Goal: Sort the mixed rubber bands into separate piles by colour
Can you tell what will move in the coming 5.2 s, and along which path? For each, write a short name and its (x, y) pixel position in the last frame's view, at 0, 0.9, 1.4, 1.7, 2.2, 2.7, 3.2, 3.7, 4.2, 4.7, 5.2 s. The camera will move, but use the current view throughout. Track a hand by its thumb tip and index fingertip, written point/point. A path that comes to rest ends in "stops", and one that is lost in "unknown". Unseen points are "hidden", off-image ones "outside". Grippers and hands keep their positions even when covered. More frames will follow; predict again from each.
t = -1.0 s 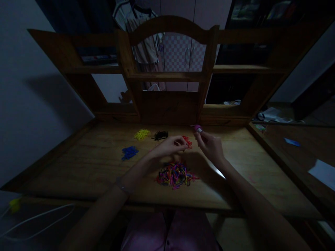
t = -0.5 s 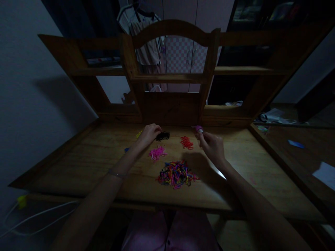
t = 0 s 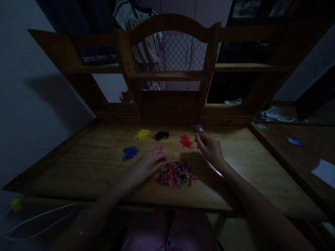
blue rubber band: hidden (166, 163) (168, 165) (133, 150) hidden hidden hidden hidden hidden hidden hidden
red rubber band: hidden (164, 191) (164, 191) (164, 191) (164, 191) (165, 190) hidden hidden hidden (157, 175) (158, 174)
left hand: (167, 164)/(169, 163) (167, 163)/(168, 163) (168, 166)/(170, 164) (133, 149)/(136, 149) (150, 162)/(153, 160) (164, 193)/(169, 187) (167, 193)/(172, 188) (163, 189)/(166, 192) (160, 177)/(163, 182) (157, 171)/(158, 172) (159, 177)/(157, 175)
right hand: (198, 136)/(198, 143) (196, 137)/(197, 145) (196, 138)/(196, 145) (196, 138)/(197, 146) (196, 138)/(196, 144) (195, 138)/(196, 146) (195, 138)/(197, 146) (195, 138)/(197, 146) (176, 176)/(169, 171) (174, 171)/(172, 171) (192, 176)/(190, 178)

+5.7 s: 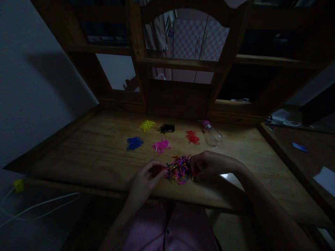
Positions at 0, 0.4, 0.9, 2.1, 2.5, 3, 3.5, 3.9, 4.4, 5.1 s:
red rubber band: (166, 169) (166, 168) (167, 169) (166, 169) (195, 138) hidden hidden hidden hidden hidden
red rubber band: hidden hidden (196, 160) (197, 149) (198, 139) hidden hidden hidden hidden hidden
yellow rubber band: hidden hidden hidden hidden hidden hidden hidden (176, 160) (178, 159) (148, 123)
left hand: (166, 171)/(165, 169) (166, 171)/(165, 169) (167, 171)/(166, 169) (167, 172)/(165, 170) (193, 142)/(198, 143) (182, 142)/(186, 140) (176, 159)/(179, 157) (177, 161)/(177, 160) (179, 160)/(181, 162) (151, 126)/(149, 124)
right hand: (199, 179)/(194, 174) (198, 175)/(194, 175) (203, 165)/(199, 166) (199, 152)/(200, 152) (201, 139)/(199, 138) (207, 135)/(204, 133) (205, 138)/(202, 138) stops

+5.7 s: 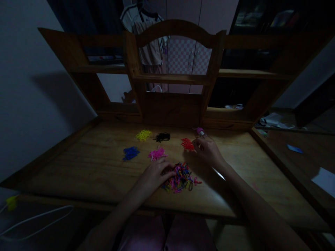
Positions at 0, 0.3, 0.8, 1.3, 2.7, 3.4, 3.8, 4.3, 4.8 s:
red rubber band: hidden hidden (172, 170) (172, 169) (170, 167) (182, 148) hidden hidden hidden
left hand: (176, 173)/(176, 170) (174, 176)/(176, 171) (173, 173)/(176, 169) (174, 172)/(174, 172) (173, 172)/(171, 164) (184, 150)/(183, 150) (184, 140)/(184, 134) (158, 164)/(161, 154) (161, 182)/(160, 181)
right hand: (197, 145)/(195, 147) (196, 147)/(195, 148) (196, 147)/(194, 148) (196, 146)/(194, 148) (196, 146)/(193, 146) (200, 142)/(198, 141) (201, 141)/(199, 140) (192, 151)/(191, 153) (193, 149)/(191, 151)

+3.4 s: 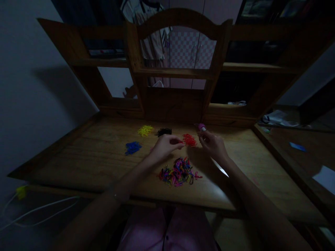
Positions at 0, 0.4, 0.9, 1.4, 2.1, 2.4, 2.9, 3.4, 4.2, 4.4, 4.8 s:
red rubber band: hidden hidden (160, 175) (160, 176) (157, 181) (157, 180) (161, 183) hidden hidden hidden hidden
left hand: (185, 145)/(184, 145) (185, 135)/(186, 130) (160, 158)/(162, 149) (163, 176)/(161, 175) (159, 173)/(158, 175) (155, 180)/(158, 183) (161, 183)/(161, 185) (163, 177)/(164, 179) (169, 166)/(172, 165) (161, 174)/(162, 172) (163, 169)/(163, 173)
right hand: (201, 138)/(199, 136) (203, 136)/(201, 136) (194, 146)/(192, 148) (194, 145)/(192, 146) (194, 144)/(193, 146) (195, 143)/(194, 145) (195, 143)/(194, 146) (197, 141)/(195, 142) stops

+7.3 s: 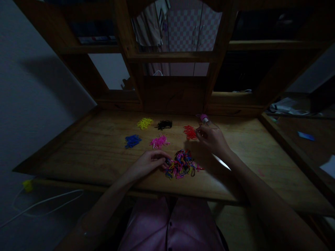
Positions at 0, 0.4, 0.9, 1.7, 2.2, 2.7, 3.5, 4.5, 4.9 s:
black rubber band: hidden hidden hidden hidden hidden (171, 155) (170, 151) (154, 119) (154, 122)
left hand: (168, 160)/(171, 160) (168, 162)/(170, 160) (163, 160)/(167, 159) (168, 159)/(173, 162) (168, 161)/(171, 163) (168, 161)/(172, 162) (167, 154)/(173, 143) (147, 114)/(155, 111) (147, 108)/(159, 110)

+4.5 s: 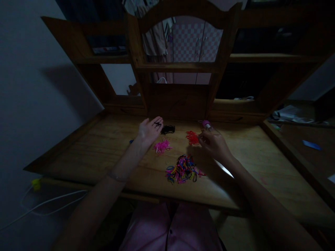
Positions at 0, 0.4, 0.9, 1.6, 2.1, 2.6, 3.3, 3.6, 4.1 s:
black rubber band: (158, 124) (158, 127) (158, 129) (164, 127) hidden hidden hidden hidden hidden
left hand: (152, 119)/(159, 116) (152, 113)/(162, 115) (165, 136)/(161, 132) (165, 131)/(167, 125) (173, 133)/(181, 133) (166, 140)/(170, 141) (171, 129)/(180, 128) (171, 129)/(178, 128) (183, 161)/(187, 159)

